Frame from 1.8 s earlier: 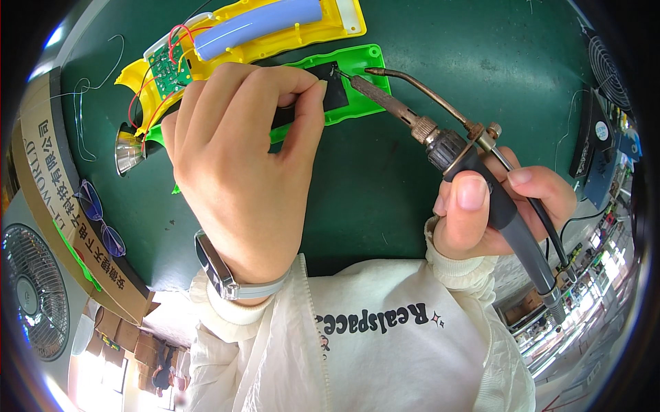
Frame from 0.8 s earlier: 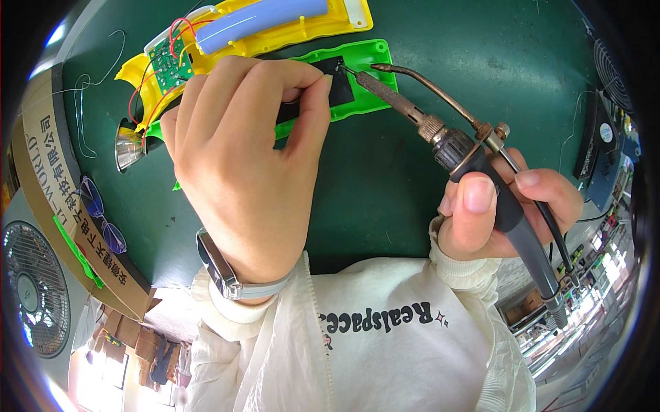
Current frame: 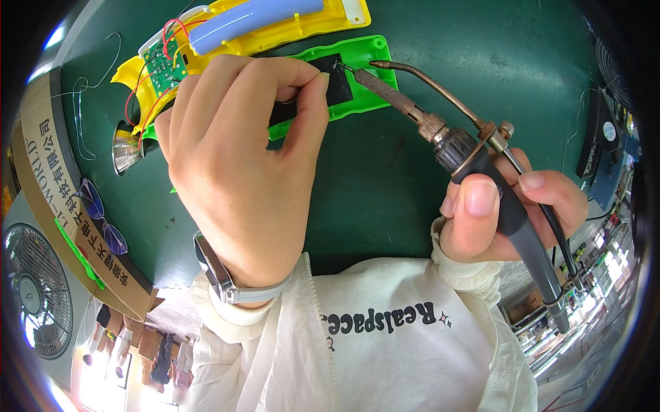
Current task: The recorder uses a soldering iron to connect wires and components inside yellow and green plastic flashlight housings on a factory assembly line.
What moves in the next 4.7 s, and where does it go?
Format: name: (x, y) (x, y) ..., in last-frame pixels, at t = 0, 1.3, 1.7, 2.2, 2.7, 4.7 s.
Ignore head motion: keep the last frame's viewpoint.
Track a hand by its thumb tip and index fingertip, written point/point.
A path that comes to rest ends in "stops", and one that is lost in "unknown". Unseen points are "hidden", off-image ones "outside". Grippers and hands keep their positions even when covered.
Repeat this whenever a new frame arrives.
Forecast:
soldering iron: (460, 154) (494, 197) (553, 175) (559, 144) (571, 106) (581, 78)
yellow flashlight housing with battery and circuit board: (233, 37) (233, 37) (233, 37) (237, 38) (208, 47) (246, 84)
green flashlight housing with black panel: (334, 87) (334, 87) (334, 87) (294, 85) (288, 49) (335, 121)
silver LED reflector: (127, 148) (127, 148) (127, 148) (120, 174) (116, 194) (198, 182)
right hand: (443, 191)/(527, 153) (549, 212)/(468, 207) (574, 213)/(584, 187) (572, 162)/(584, 167) (574, 100)/(589, 122) (577, 54)/(595, 81)

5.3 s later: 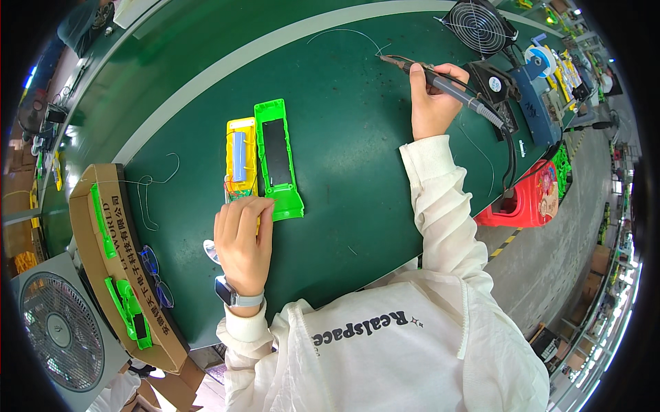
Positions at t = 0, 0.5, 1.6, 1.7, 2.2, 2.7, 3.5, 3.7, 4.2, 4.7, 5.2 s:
soldering iron: (427, 76) (395, 122) (347, 173) (343, 173) (342, 171) (336, 172) (332, 176) stops
left hand: (266, 207)/(264, 204) (245, 183)/(246, 175) (278, 164)/(276, 161) (279, 164)/(278, 159) (277, 169)/(283, 165) (286, 163)/(292, 158) (276, 166)/(282, 156) stops
right hand: (413, 66)/(440, 67) (394, 124)/(422, 111) (347, 175)/(376, 150) (342, 174)/(371, 150) (340, 169)/(370, 146) (336, 171)/(364, 149) (333, 177)/(359, 154) stops

